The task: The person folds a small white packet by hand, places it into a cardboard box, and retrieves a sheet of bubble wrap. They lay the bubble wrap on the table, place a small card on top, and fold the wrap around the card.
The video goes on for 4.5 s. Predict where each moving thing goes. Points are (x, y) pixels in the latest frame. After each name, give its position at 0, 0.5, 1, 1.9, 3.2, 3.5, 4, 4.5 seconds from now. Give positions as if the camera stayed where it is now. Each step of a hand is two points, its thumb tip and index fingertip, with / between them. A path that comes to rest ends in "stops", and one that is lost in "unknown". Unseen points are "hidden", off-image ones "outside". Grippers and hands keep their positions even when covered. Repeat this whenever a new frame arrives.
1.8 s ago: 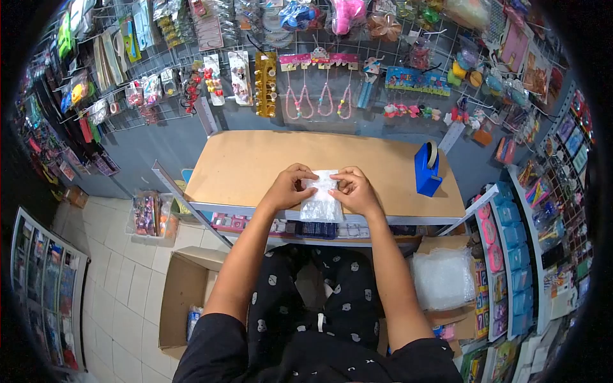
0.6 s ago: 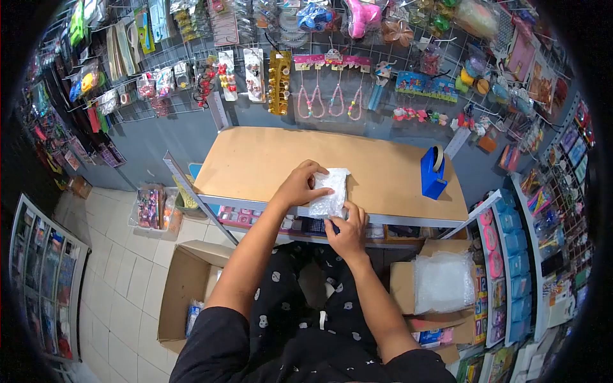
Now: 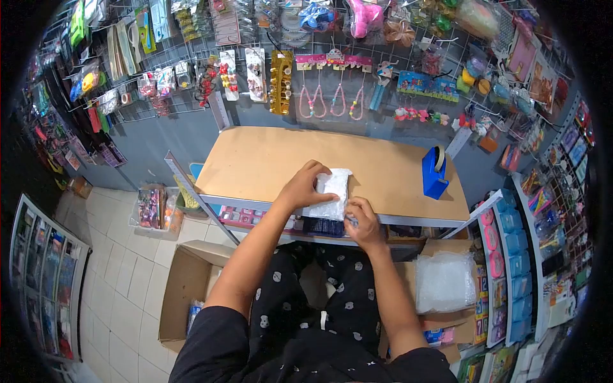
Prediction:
small white bubble-wrapped packet: (329, 193) (328, 193) (333, 184) stops
left hand: (336, 199)/(328, 175) (333, 199)/(328, 178) (330, 193)/(326, 183) (326, 184)/(327, 179) stops
right hand: (346, 219)/(344, 207) (345, 211)/(339, 206) (341, 188)/(345, 188) (344, 182)/(348, 186) (441, 174)/(441, 181) (443, 168)/(440, 173) (440, 186)/(439, 191) (439, 183)/(436, 187)

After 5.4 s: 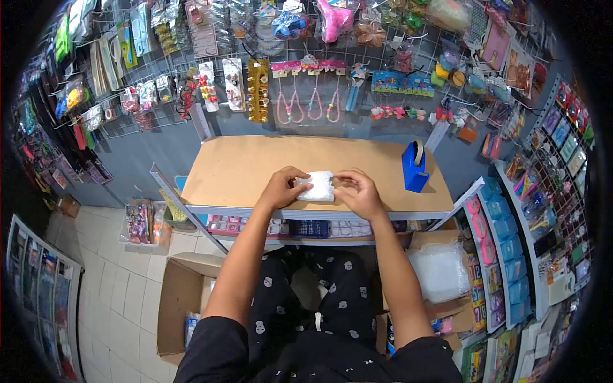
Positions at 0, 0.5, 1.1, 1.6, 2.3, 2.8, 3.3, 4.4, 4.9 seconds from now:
right hand: (335, 190)/(335, 175) (321, 187)/(327, 165) (320, 189)/(315, 182) (321, 190)/(314, 183) (319, 189)/(315, 180) (320, 189)/(315, 177) (320, 189)/(315, 182) (319, 189)/(315, 181) (319, 188)/(319, 176)

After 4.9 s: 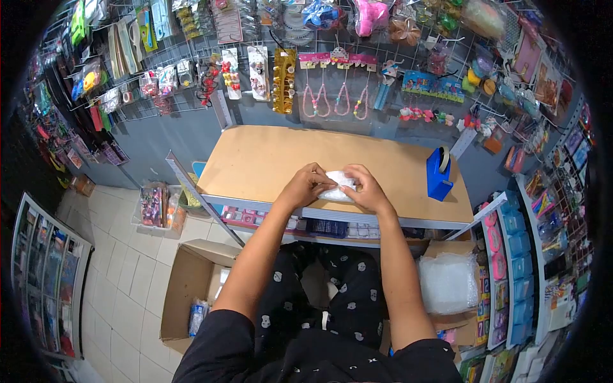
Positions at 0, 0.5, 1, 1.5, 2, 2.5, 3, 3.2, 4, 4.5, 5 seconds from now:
left hand: (331, 188)/(335, 183) (331, 188)/(334, 182) (332, 187)/(333, 181) (331, 186)/(337, 179) (331, 182)/(332, 167) (323, 230)/(321, 215) outside outside outside outside outside

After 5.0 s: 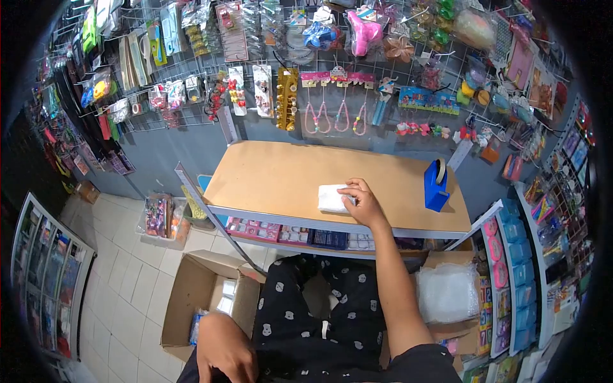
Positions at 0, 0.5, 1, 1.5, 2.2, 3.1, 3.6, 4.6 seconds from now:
left hand: outside (293, 230)/(266, 230) (313, 179)/(314, 177) (308, 178)/(310, 174) (311, 185)/(311, 179) (302, 172)/(306, 182) (271, 164)/(283, 183) (303, 175)/(306, 180)
right hand: (343, 199)/(339, 192) (344, 199)/(341, 190) (349, 198)/(347, 188) stops

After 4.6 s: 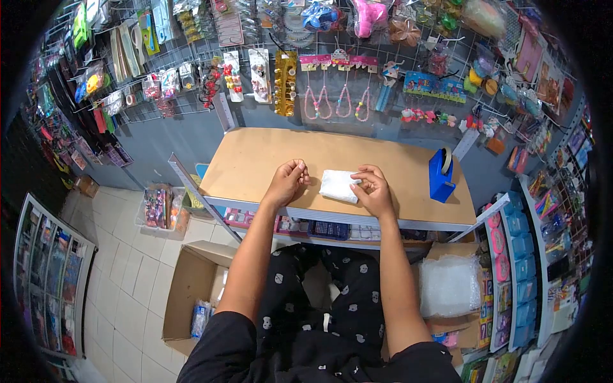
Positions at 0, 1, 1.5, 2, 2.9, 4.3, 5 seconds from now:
small white bubble-wrapped packet: (340, 186) (341, 185) (343, 183) (339, 186) (217, 330) hidden hidden
left hand: (302, 163)/(306, 169) (312, 170)/(311, 170) (330, 188)/(329, 189) (331, 190)/(325, 185) (212, 329)/(215, 336) (217, 262)/(224, 274) (338, 185)/(336, 173)
right hand: (352, 186)/(352, 178) (340, 201)/(343, 179) (352, 179)/(349, 178) (351, 181)/(347, 179) (355, 181)/(355, 173) (351, 185)/(353, 180) (343, 190)/(345, 182)

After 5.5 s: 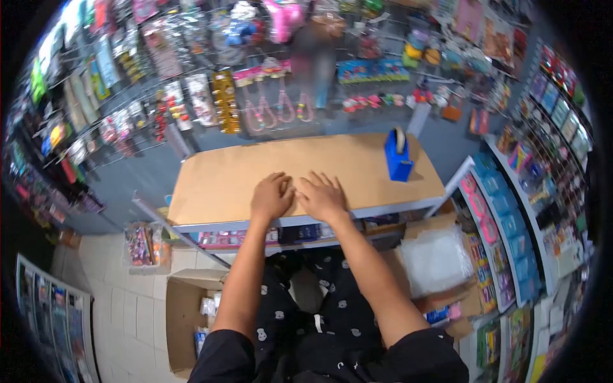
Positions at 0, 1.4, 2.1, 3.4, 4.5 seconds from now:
clear bubble wrap sheet: (437, 260) (437, 260) (440, 257) (355, 190) (309, 181)
right hand: (299, 194)/(303, 178) (423, 264)/(432, 261) (423, 261)/(424, 262) (323, 202)/(326, 185) (339, 186)/(337, 180)

